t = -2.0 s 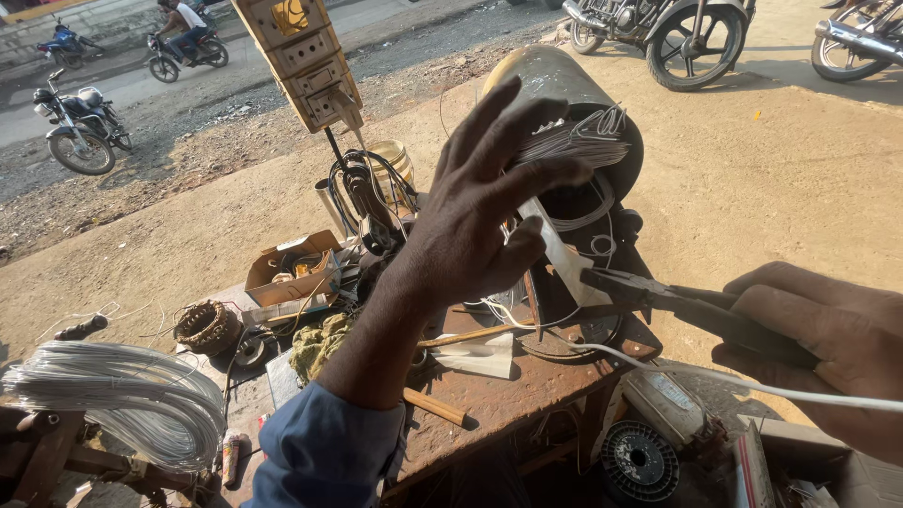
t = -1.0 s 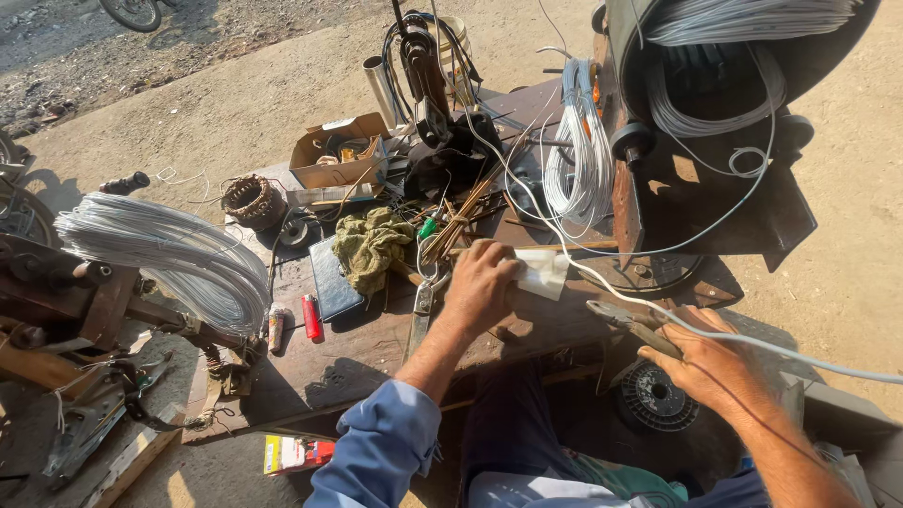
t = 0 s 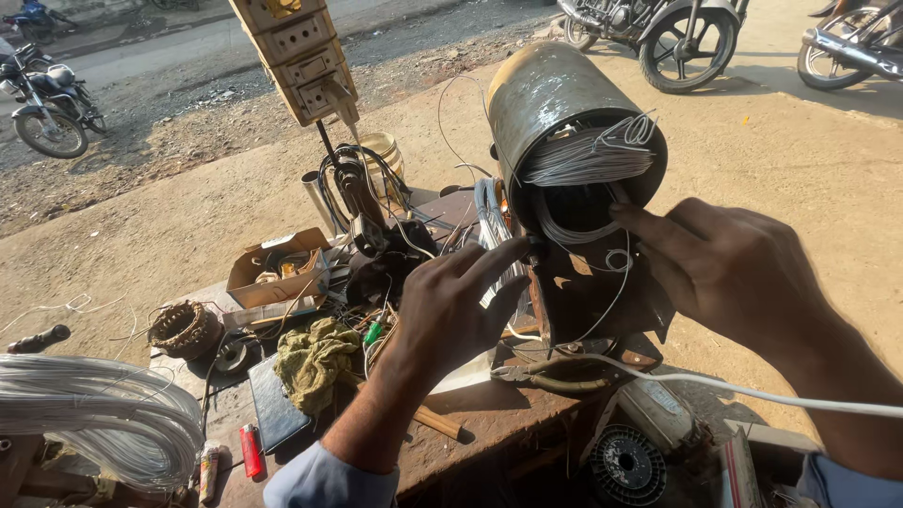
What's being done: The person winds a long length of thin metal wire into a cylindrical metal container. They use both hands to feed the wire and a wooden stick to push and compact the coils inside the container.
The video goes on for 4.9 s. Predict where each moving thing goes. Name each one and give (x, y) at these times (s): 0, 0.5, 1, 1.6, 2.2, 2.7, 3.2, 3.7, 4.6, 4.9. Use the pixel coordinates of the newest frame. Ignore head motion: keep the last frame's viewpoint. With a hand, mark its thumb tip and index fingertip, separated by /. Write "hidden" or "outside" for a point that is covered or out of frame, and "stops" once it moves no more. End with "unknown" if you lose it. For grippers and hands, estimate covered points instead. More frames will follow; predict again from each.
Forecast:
thin wooden stick: hidden hidden hidden hidden hidden hidden (467, 406) (532, 418) (663, 231) (640, 215)
left hand: (526, 282)/(525, 242) (568, 272)/(555, 212) (561, 263)/(546, 216) (393, 349)/(369, 336) (389, 366)/(391, 362) (401, 366)/(408, 368) (401, 374)/(386, 356) (526, 429)/(523, 415) (650, 327)/(631, 211) (632, 312)/(633, 261)
right hand: (646, 258)/(634, 217) (632, 244)/(614, 197) (616, 245)/(612, 204) (641, 387)/(643, 359) (472, 419)/(469, 396) (425, 359)/(408, 353) (509, 399)/(503, 393) (555, 429)/(549, 397) (716, 293)/(716, 280) (683, 262)/(667, 251)

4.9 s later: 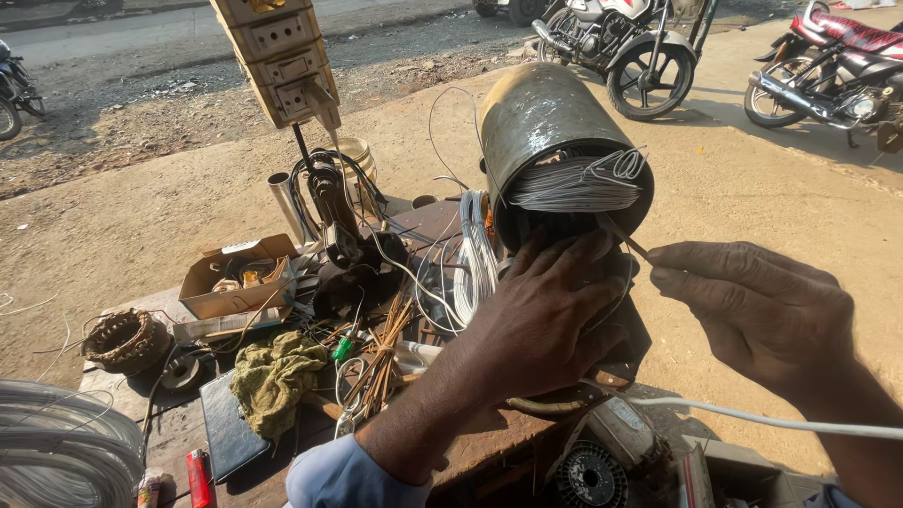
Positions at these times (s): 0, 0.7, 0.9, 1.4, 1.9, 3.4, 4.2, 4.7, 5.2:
thin wooden stick: (631, 244) (612, 244) (607, 235) (611, 241) hidden hidden hidden hidden hidden
left hand: (618, 340)/(620, 288) (597, 345)/(609, 314) (590, 353)/(606, 310) (587, 348)/(609, 310) (590, 351)/(610, 318) (343, 417)/(327, 402) (343, 394)/(337, 400) (366, 389)/(352, 373) (341, 394)/(336, 388)
right hand: (671, 293)/(657, 282) (654, 290)/(630, 274) (656, 273)/(633, 261) (621, 262)/(654, 171) (608, 219)/(648, 144) unknown

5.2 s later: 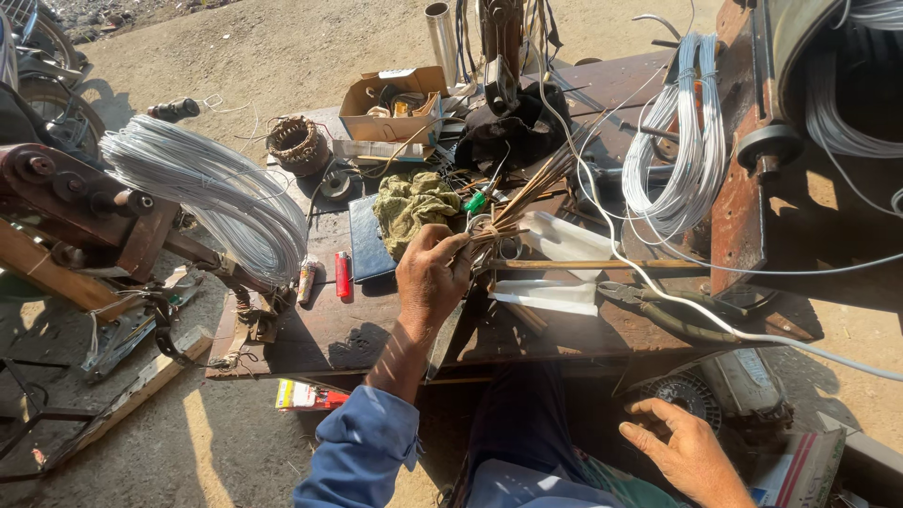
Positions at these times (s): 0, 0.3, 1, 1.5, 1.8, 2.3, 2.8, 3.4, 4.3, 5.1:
bundle of thin wooden sticks: (511, 212) (493, 232) (478, 234) (471, 247) (476, 247) (547, 257) stops
thin wooden stick: hidden hidden hidden (446, 255) (427, 256) (505, 284) (731, 232) (686, 212) outside (851, 106)
left hand: (470, 245)/(466, 238) (435, 255)/(434, 247) (424, 251)/(428, 248) (422, 272)/(423, 257) (392, 261)/(396, 255) (446, 296)/(449, 285) (633, 258)/(648, 214) (659, 269)/(636, 175) (775, 93)/outside (742, 91)/outside
right hand: (621, 426)/(634, 414) (608, 415)/(619, 398) (508, 259)/(509, 232) (501, 259)/(509, 253) (506, 260)/(514, 255) (536, 311)/(575, 271) (625, 336)/(652, 259) (653, 330)/(718, 317) outside (792, 188)/(821, 209)

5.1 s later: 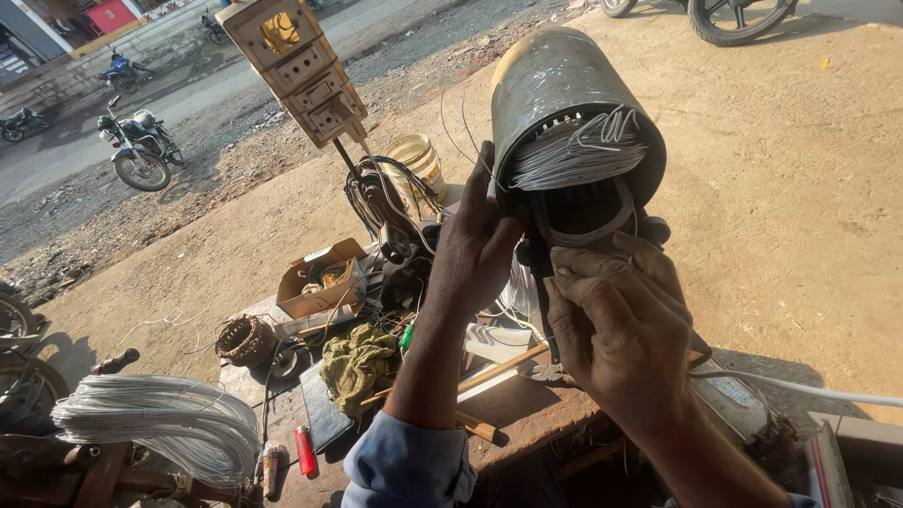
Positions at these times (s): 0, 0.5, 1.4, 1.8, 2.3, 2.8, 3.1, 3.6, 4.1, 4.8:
left hand: (518, 219)/(482, 144) (518, 205)/(490, 148) (512, 208)/(495, 151) (515, 206)/(500, 153) (515, 207)/(498, 154) (517, 210)/(495, 151) (516, 208)/(493, 153) (518, 212)/(484, 156) (544, 213)/(490, 140) (552, 337)/(566, 315)
right hand: (548, 279)/(565, 288) (539, 265)/(555, 271) (549, 246)/(558, 235) (541, 226)/(552, 215) (548, 220)/(561, 215) (534, 201)/(555, 203) (516, 188)/(539, 185) (545, 445)/(547, 427) (826, 309)/(848, 295) (634, 222)/(630, 214)

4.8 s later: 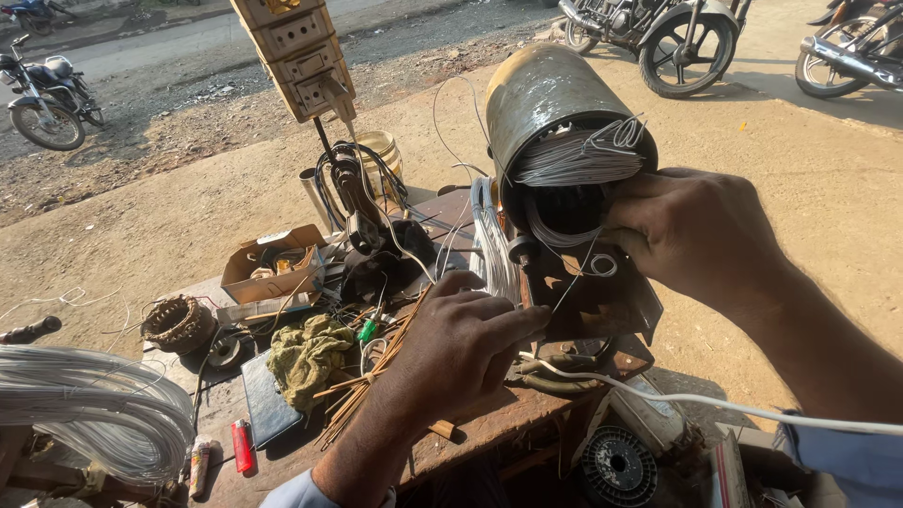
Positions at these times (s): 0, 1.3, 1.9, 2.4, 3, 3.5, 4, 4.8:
metal cylinder with wire windings: (569, 135) (569, 135) (561, 177) (585, 142) (548, 137) stops
rusty swivel roller stand: (590, 294) (590, 294) (578, 240) (590, 222) (532, 284) stops
small tied coil of white wire: (492, 243) (492, 243) (530, 288) (552, 286) (511, 274) stops
left hand: (529, 336)/(544, 316) (494, 257)/(491, 244) (444, 245)/(433, 222) (440, 227)/(428, 223) (602, 366)/(575, 318) (508, 242)/(511, 204) (525, 236)/(522, 223) (511, 240)/(501, 210)
right hand: (610, 235)/(607, 228) (632, 278)/(675, 223) (711, 251)/(740, 236) (762, 322)/(763, 323) (665, 284)/(676, 274) (578, 244)/(558, 225) (587, 259)/(572, 250) (598, 277)/(602, 248)

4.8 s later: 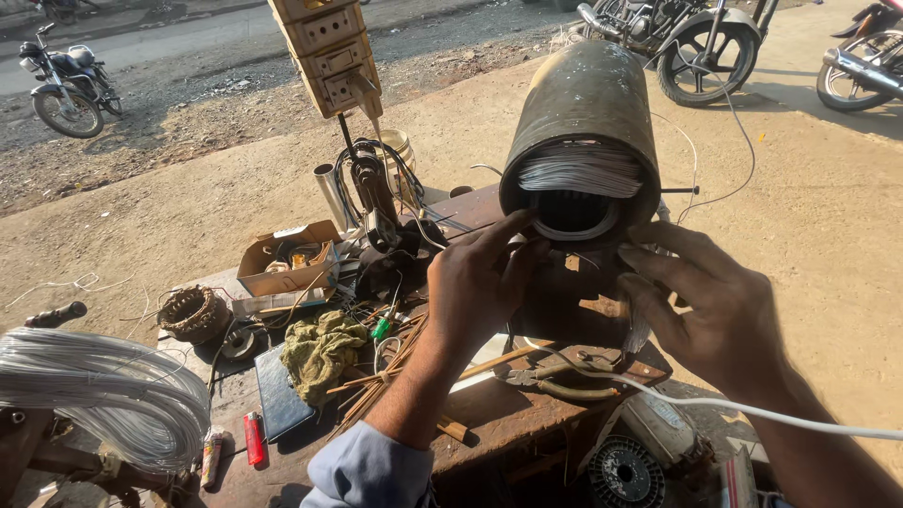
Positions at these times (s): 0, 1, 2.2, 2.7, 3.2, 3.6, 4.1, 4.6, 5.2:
left hand: (539, 243)/(530, 213) (511, 318)/(496, 301) (454, 295)/(453, 276) (422, 295)/(416, 282) (391, 221)/(328, 174) (385, 96)/(307, 67) (377, 94)/(294, 68) (384, 121)/(292, 85) (443, 346)/(459, 332)
right hand: (626, 285)/(632, 256) (730, 464)/(732, 460) (711, 320)/(718, 305) outside (612, 503)/(573, 475) (656, 447)/(643, 426) (723, 408)/(711, 394) (763, 341)/(763, 334) (642, 420)/(643, 403)

